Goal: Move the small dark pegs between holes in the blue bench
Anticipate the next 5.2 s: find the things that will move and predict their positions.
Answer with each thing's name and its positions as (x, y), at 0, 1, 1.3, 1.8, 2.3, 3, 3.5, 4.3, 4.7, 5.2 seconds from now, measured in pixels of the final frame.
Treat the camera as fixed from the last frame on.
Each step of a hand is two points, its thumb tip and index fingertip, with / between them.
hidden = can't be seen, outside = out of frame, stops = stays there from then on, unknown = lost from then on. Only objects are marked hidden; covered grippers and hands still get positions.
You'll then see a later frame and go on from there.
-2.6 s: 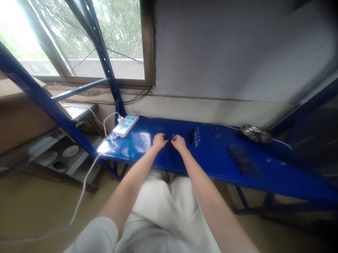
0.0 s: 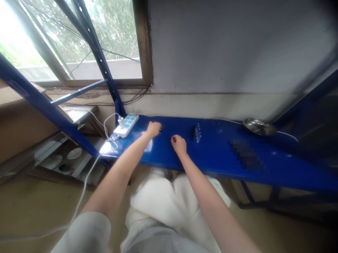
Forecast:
small black peg: hidden hidden hidden (193, 135) (194, 136) (179, 136) (166, 135) (168, 136) (168, 137) (170, 140)
small clear tube: hidden hidden hidden (198, 139) (199, 142) (198, 141) (187, 136) (175, 136) (174, 138) (173, 140)
left hand: (159, 130)/(160, 130) (154, 129)/(156, 127) (155, 131)/(157, 122) (179, 127)/(185, 122) (191, 141)/(196, 132) (179, 136)/(181, 134) (165, 137)/(166, 134) (167, 138)/(169, 136) (168, 138)/(169, 135) (169, 140)/(171, 137)
right hand: (173, 138)/(172, 139) (174, 138)/(172, 140) (173, 138)/(172, 139) (182, 137)/(181, 140) (197, 143)/(201, 142) (197, 141)/(199, 142) (186, 140)/(187, 141) (176, 139)/(176, 141) stops

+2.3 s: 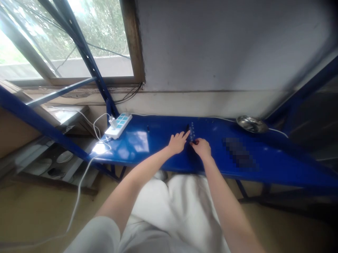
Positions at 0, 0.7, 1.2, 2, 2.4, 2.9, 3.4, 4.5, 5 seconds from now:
small black peg: (187, 136) (172, 136) (159, 136) (161, 137) (161, 137) (163, 140) (165, 141) (169, 136) (158, 127)
small clear tube: (193, 141) (192, 140) (180, 136) (169, 137) (167, 138) (166, 141) hidden hidden hidden
left hand: (184, 141)/(189, 132) (172, 136)/(174, 134) (158, 137)/(159, 135) (160, 138)/(162, 136) (161, 139)/(162, 135) (162, 140)/(164, 137) (163, 140)/(165, 138) (168, 138)/(169, 137) (160, 128)/(157, 126)
right hand: (191, 142)/(194, 141) (191, 140)/(193, 141) (179, 140)/(180, 141) (169, 139)/(170, 141) (169, 140)/(170, 142) (169, 141)/(168, 142) (170, 141)/(169, 143) (168, 139)/(169, 140) (168, 138)/(167, 140)

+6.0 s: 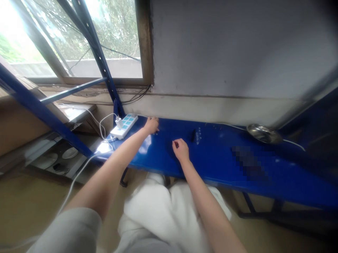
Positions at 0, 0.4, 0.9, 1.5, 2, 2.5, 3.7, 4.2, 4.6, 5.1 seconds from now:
small black peg: hidden hidden hidden (193, 138) (194, 137) (181, 138) (173, 140) (176, 143) (177, 144) (180, 141)
small clear tube: hidden hidden hidden hidden (199, 142) (198, 143) (181, 140) (180, 143) hidden hidden
left hand: (159, 130)/(157, 129) (158, 130)/(157, 130) (158, 130)/(158, 127) (183, 141)/(191, 135) (187, 143)/(195, 138) (181, 138)/(182, 137) (173, 140)/(174, 138) (178, 143)/(180, 141) (178, 144)/(180, 143) (179, 138)/(180, 139)
right hand: (174, 142)/(173, 145) (174, 142)/(173, 145) (174, 142)/(173, 145) (202, 138)/(201, 136) (200, 145)/(201, 145) (196, 142)/(198, 144) (184, 143)/(183, 145) stops

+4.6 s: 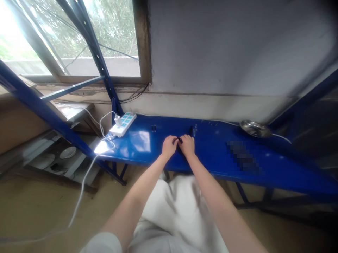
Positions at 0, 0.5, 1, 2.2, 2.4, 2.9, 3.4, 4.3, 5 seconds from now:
small black peg: (175, 140) (178, 137) (161, 127) stops
small black peg: hidden hidden hidden hidden hidden hidden (192, 131) (185, 134) (166, 138)
left hand: (177, 140)/(178, 139) (177, 134)/(178, 136) (161, 125)/(162, 125) (158, 127)/(159, 127) (158, 127)/(160, 127) (158, 128)/(160, 127) (173, 127)/(177, 125) (184, 134)/(185, 135) (169, 137)/(168, 138)
right hand: (181, 140)/(180, 141) (179, 139)/(180, 139) (179, 138)/(179, 140) (181, 138)/(179, 140) (181, 138)/(179, 140) (182, 137)/(180, 138) (192, 137)/(192, 136) (189, 140)/(192, 135) (187, 137)/(192, 134)

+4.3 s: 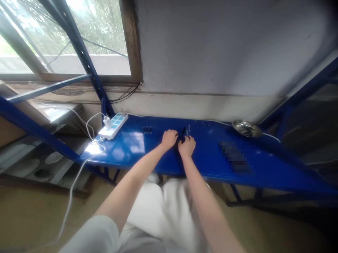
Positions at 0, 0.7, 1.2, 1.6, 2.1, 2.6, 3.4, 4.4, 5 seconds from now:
small black peg: (177, 135) (157, 140) (157, 140) (163, 138) (162, 139) (168, 137) (171, 141) (156, 128) (155, 128)
small clear tube: (188, 133) (187, 133) (185, 133) (172, 137) (170, 138) (173, 138) hidden hidden hidden
left hand: (177, 136)/(177, 136) (161, 139)/(161, 140) (160, 139)/(161, 139) (162, 139)/(162, 139) (163, 139)/(160, 132) (165, 141)/(165, 134) (169, 142)/(169, 143) (155, 125)/(156, 126) (154, 126)/(155, 127)
right hand: (182, 141)/(185, 137) (180, 138)/(185, 135) (181, 137)/(181, 137) (176, 138)/(175, 138) (174, 139)/(173, 138) (176, 139)/(174, 137) (179, 139)/(177, 135) (177, 139)/(175, 136) (176, 139)/(175, 136)

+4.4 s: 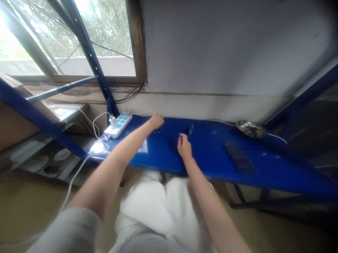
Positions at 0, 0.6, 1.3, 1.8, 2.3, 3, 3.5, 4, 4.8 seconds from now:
small black peg: hidden hidden hidden hidden (188, 130) (184, 130) (168, 140) stops
small clear tube: hidden hidden hidden hidden hidden (191, 131) (191, 131) (190, 132) (183, 130)
left hand: (159, 124)/(160, 126) (158, 125)/(159, 127) (158, 126)/(158, 128) (159, 128)/(160, 126) (182, 134)/(189, 126) (182, 132)/(185, 131) (167, 138)/(167, 139) stops
right hand: (180, 138)/(178, 135) (180, 138)/(178, 136) (180, 138)/(178, 136) (181, 138)/(180, 136) (188, 138)/(187, 136) (190, 138)/(189, 136) (187, 139)/(187, 135) (184, 136)/(187, 133) (184, 135)/(182, 134)

